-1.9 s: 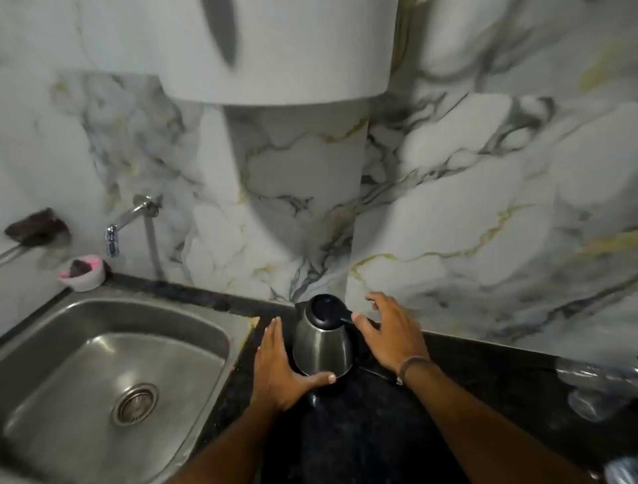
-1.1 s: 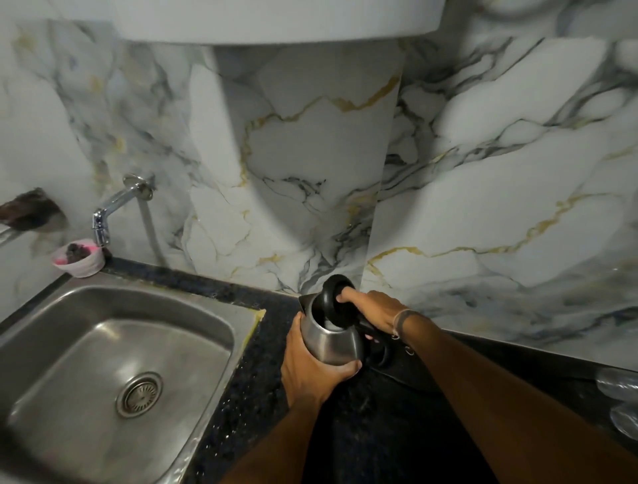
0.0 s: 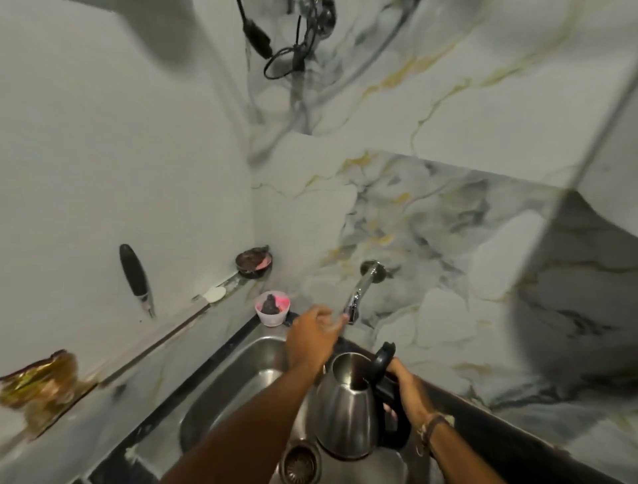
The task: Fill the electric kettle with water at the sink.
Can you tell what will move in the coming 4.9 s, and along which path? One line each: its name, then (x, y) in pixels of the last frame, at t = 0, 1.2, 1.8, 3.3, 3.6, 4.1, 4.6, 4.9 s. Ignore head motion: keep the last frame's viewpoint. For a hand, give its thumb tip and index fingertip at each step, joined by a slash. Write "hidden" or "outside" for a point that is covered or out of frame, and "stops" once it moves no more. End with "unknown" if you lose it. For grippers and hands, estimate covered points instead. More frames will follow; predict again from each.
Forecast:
steel electric kettle with black lid: (349, 409) (334, 379) (336, 378) (333, 380) (334, 381) (335, 383) stops
left hand: (349, 316)/(334, 318) (358, 321)/(351, 315) (360, 321)/(347, 314) stops
right hand: (381, 355)/(367, 375) (370, 337)/(357, 361) (371, 335)/(358, 357) (368, 335)/(354, 356) (368, 336)/(354, 355) (370, 336)/(356, 356) stops

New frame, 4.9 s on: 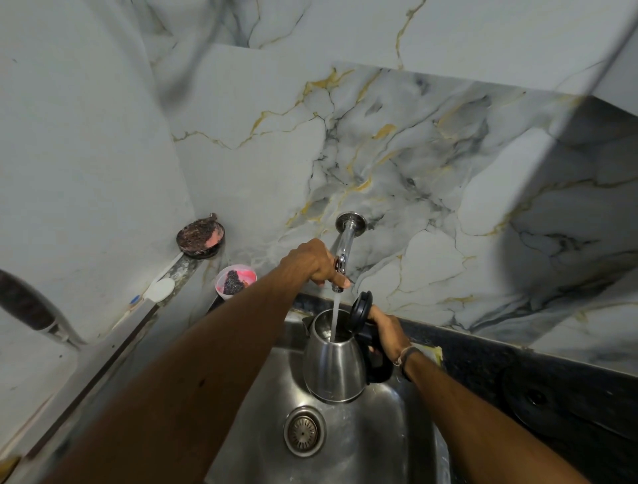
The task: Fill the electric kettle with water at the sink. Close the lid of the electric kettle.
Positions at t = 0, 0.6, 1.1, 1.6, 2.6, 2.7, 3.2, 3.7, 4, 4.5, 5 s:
steel electric kettle with black lid: (336, 359) (335, 360) (335, 361) (337, 359) (421, 369) (456, 371) (610, 391) (605, 395) (587, 393) (584, 387) (587, 393)
left hand: (351, 286)/(329, 281) (350, 288)/(330, 279) (351, 287)/(333, 278) (356, 281)/(329, 277) (444, 428)/(386, 349) (479, 428)/(424, 348) outside/(544, 349) outside/(554, 360) (630, 443)/(540, 362) (620, 435)/(533, 359) (613, 440)/(542, 373)
right hand: (364, 302)/(353, 324) (364, 303)/(352, 326) (363, 303)/(349, 325) (365, 301)/(350, 324) (468, 322)/(442, 340) (506, 325)/(476, 348) outside/(616, 369) (614, 364)/(612, 385) (594, 361)/(599, 384) (603, 359)/(590, 377) (606, 368)/(591, 380)

